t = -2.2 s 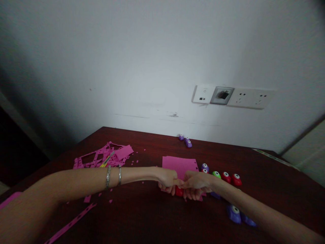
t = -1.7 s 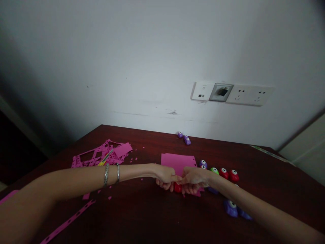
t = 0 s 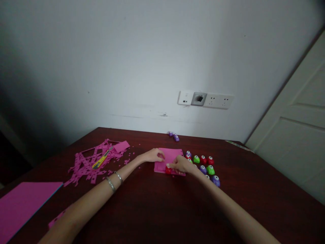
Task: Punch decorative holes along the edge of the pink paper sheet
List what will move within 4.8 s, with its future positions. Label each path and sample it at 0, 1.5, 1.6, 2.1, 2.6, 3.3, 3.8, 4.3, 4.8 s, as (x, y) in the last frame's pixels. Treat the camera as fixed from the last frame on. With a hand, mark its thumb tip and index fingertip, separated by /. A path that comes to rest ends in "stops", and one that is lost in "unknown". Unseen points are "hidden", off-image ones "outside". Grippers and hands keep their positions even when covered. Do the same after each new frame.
pink paper sheet with punched edges: (170, 158) (170, 158) (171, 158) (172, 157) (172, 153) (172, 147) (169, 155) (168, 160) (169, 161)
red craft punch: (168, 169) (169, 170) (170, 169) (172, 166) (172, 167) (176, 164) (208, 154) (219, 169) (219, 169)
left hand: (164, 161)/(165, 159) (164, 165)/(165, 159) (163, 157)/(163, 156) (161, 148)/(159, 156) (163, 156)/(164, 156) (163, 149)/(164, 150) (159, 157)/(161, 157) (158, 161)/(159, 161) (159, 162)/(157, 160)
right hand: (168, 164)/(176, 172) (167, 169)/(172, 174) (167, 168)/(173, 173) (169, 165)/(174, 171) (170, 165)/(174, 169) (174, 160)/(178, 165) (202, 151)/(209, 160) (216, 163)/(221, 167) (209, 160)/(218, 168)

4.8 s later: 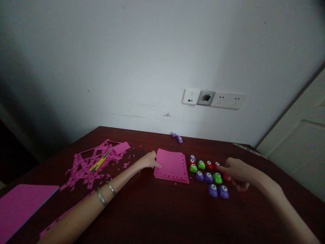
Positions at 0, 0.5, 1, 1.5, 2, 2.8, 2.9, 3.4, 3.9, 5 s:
purple craft punch: (180, 140) (180, 140) (180, 140) (180, 140) (180, 140) (181, 138) (181, 135) (175, 129) (171, 148) (176, 156)
left hand: (160, 168)/(158, 165) (161, 164)/(155, 168) (159, 153)/(158, 153) (182, 144)/(175, 136) (182, 143)/(176, 136) (183, 140)/(180, 138) (183, 138)/(180, 136) (176, 134)/(175, 131) (171, 153)/(172, 149) (174, 162)/(175, 155)
right hand: (217, 168)/(227, 178) (173, 183)/(174, 188) (175, 184)/(176, 189) (176, 182)/(177, 188) (176, 183)/(178, 188) (176, 182)/(177, 187) (176, 182)/(177, 187) (176, 181)/(177, 186) (177, 180)/(179, 187) (173, 157)/(180, 164)

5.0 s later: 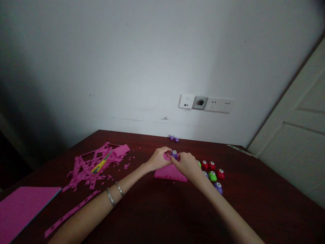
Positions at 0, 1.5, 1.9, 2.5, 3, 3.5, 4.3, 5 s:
pink paper sheet with punched edges: (171, 169) (170, 165) (169, 162) (170, 156) stops
purple craft punch: (175, 155) (174, 176) (175, 174) (178, 172) stops
left hand: (173, 161)/(174, 154) (161, 162)/(158, 153) (161, 156)/(157, 155) (160, 149)/(159, 150) (161, 150)/(160, 150) stops
right hand: (172, 156)/(178, 162) (174, 178)/(177, 183) (176, 177)/(178, 182) (177, 175)/(181, 181) (177, 175)/(181, 184) (177, 174)/(182, 183) stops

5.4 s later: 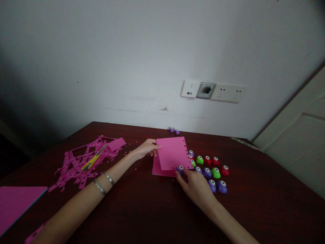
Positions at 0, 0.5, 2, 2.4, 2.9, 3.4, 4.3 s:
purple craft punch: (180, 170) (177, 171) (167, 166) (167, 168) (167, 169) (166, 168) (165, 170)
left hand: (162, 148)/(162, 148) (164, 148)/(165, 148) (164, 148)/(163, 149) (165, 152)/(163, 150) (160, 159)/(162, 161) (161, 164)/(166, 154) (166, 148)/(165, 150)
right hand: (179, 172)/(183, 180) (177, 173)/(181, 181) (166, 169)/(170, 173) (164, 170)/(171, 174) (172, 173)/(170, 167) (168, 174)/(168, 170) (170, 169)/(171, 163)

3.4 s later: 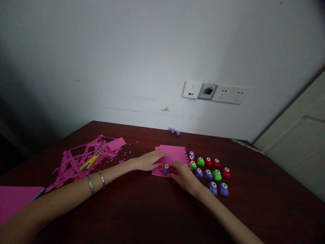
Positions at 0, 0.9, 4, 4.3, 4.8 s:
left hand: (162, 166)/(167, 155) (167, 149)/(166, 151) (171, 171)/(157, 171) (170, 172)/(156, 172) (163, 165)/(159, 164)
right hand: (168, 175)/(169, 171) (171, 171)/(171, 164) (161, 166)/(172, 177) (163, 167)/(173, 176) (163, 167)/(172, 165)

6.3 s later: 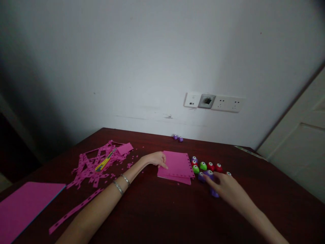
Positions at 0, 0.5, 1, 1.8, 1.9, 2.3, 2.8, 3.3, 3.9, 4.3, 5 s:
purple craft punch: (209, 176) (238, 188) stops
purple craft punch: (176, 138) (176, 138) (176, 138) (176, 138) (176, 138) (176, 138) (176, 136) (173, 134) (169, 144) (173, 163) (177, 167)
left hand: (168, 170)/(163, 166) (168, 169)/(163, 166) (168, 170)/(164, 165) (163, 150)/(162, 151) (164, 145)/(162, 145) (176, 139)/(171, 135) (178, 139)/(174, 137) (174, 136)/(172, 136) (170, 148)/(169, 146) (174, 169)/(173, 163) (174, 173)/(175, 168)
right hand: (205, 176)/(210, 184) (233, 187)/(236, 195) (214, 180)/(214, 184) (184, 183)/(180, 183) (184, 182)/(180, 183) (187, 181)/(181, 181) (188, 181)/(181, 180) (188, 182)/(181, 180) (189, 184)/(182, 183) (188, 181)/(183, 179) (175, 166)/(182, 177)

